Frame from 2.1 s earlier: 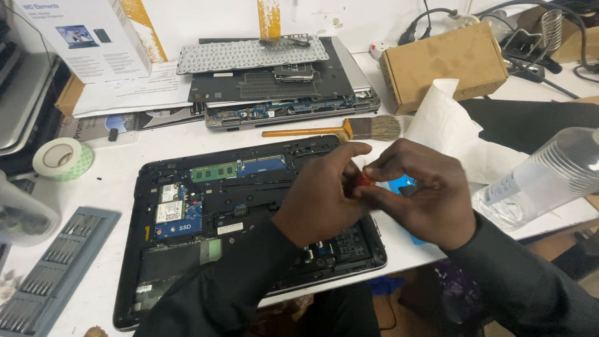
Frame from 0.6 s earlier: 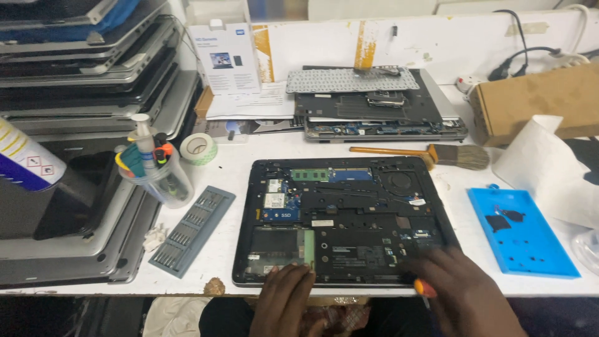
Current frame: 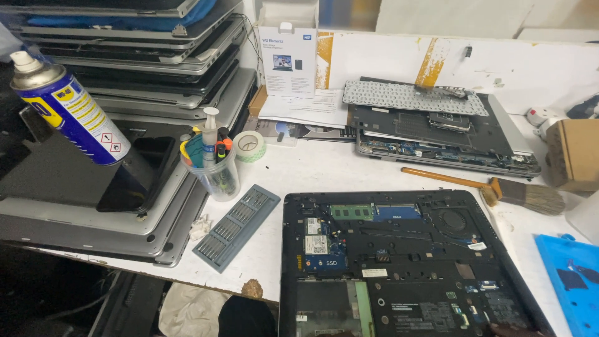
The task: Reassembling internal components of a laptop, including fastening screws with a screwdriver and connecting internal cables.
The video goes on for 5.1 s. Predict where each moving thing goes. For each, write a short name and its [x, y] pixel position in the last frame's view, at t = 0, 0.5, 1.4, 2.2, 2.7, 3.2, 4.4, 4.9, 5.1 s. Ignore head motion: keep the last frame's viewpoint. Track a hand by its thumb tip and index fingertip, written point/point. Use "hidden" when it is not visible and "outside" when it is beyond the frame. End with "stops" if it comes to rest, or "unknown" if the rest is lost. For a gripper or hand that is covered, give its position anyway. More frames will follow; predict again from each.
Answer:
orange and red handled screwdriver: [481, 329] [472, 301] [361, 222] [343, 222] [335, 223] [330, 223] [347, 213] [343, 221] [340, 222]
left hand: outside/[350, 325] [291, 243]/[295, 224] [306, 207]/[320, 197] [301, 223]/[320, 208] [305, 236]/[312, 221] [300, 234]/[308, 226] [308, 258]/[323, 228] [305, 232]/[315, 217] [307, 227]/[319, 215]
right hand: [548, 309]/[531, 303] [458, 306]/[437, 274] [351, 226]/[339, 220] [332, 228]/[331, 228] [324, 228]/[320, 225] [313, 226]/[317, 223] [334, 220]/[339, 216] [336, 229]/[330, 219] [335, 230]/[328, 218]

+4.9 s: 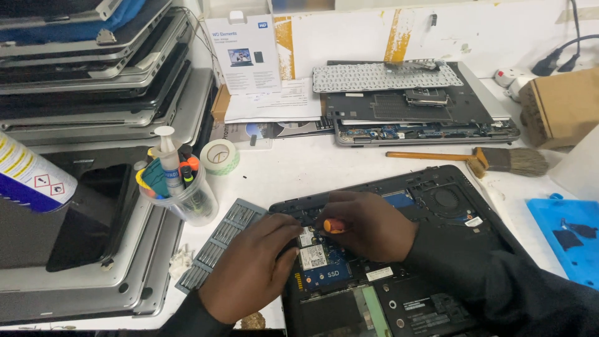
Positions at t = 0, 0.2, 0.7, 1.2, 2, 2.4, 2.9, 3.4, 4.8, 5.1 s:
orange and red handled screwdriver: [333, 227] [331, 229] [329, 229] [332, 224] [330, 228] [330, 229] [330, 228] [329, 228] [361, 199] [376, 229]
left hand: [295, 249]/[303, 230] [296, 244]/[308, 227] [297, 240]/[307, 232] [296, 245]/[315, 230] [301, 240]/[311, 228] [301, 240]/[310, 232] [301, 240]/[311, 233] [300, 239]/[311, 232] [303, 249]/[313, 233] [297, 244]/[311, 220]
right hand: [327, 237]/[319, 228] [326, 238]/[317, 227] [321, 239]/[312, 227] [320, 235]/[317, 227] [323, 239]/[313, 227] [320, 238]/[313, 227] [322, 238]/[313, 227] [321, 237]/[314, 227] [347, 213]/[342, 210] [361, 242]/[354, 236]

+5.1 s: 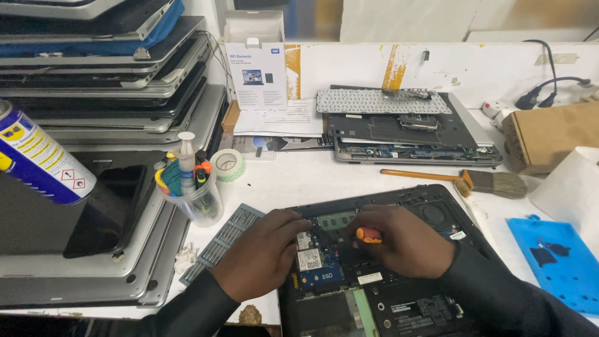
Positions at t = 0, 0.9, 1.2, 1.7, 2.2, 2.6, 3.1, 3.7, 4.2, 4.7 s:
orange and red handled screwdriver: [368, 235] [357, 261] [357, 259] [357, 258] [356, 261] [356, 263] [343, 258] [343, 256] [341, 253] [340, 252]
left hand: [296, 246]/[310, 225] [276, 243]/[292, 187] [298, 264]/[288, 205] [300, 257]/[308, 194] [303, 259]/[315, 220] [304, 272]/[311, 252] [304, 271]/[309, 252] [306, 258]/[312, 249] stops
right hand: [354, 246]/[348, 241] [345, 265]/[332, 252] [346, 262]/[330, 251] [345, 262]/[329, 253] [343, 260]/[331, 257] [346, 263]/[330, 256] [331, 256]/[324, 256] [333, 255]/[324, 254] [330, 250]/[322, 253] [327, 250]/[321, 254]

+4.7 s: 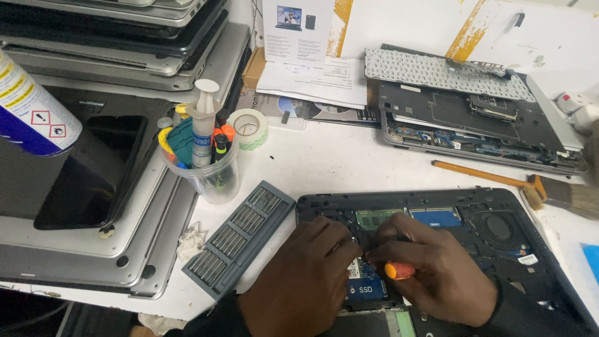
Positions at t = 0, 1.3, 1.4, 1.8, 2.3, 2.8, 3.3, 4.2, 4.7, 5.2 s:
orange and red handled screwdriver: [399, 271] [400, 271] [402, 273] [399, 274] [394, 275] [399, 273] [399, 275] [394, 278] stops
left hand: [347, 273]/[354, 262] [347, 284]/[361, 257] [350, 286]/[362, 256] [352, 284]/[359, 260] [349, 283]/[357, 260] [349, 283]/[357, 259] [347, 284]/[357, 262] [346, 284]/[356, 262] [345, 286]/[357, 261] [339, 289]/[341, 280]
right hand: [382, 265]/[370, 267] [394, 270]/[376, 267] [394, 271]/[377, 268] [394, 273]/[373, 268] [391, 273]/[363, 264] [387, 275]/[365, 265] [386, 271]/[366, 266] [386, 275]/[363, 266] [375, 283]/[359, 268] [369, 283]/[357, 270]

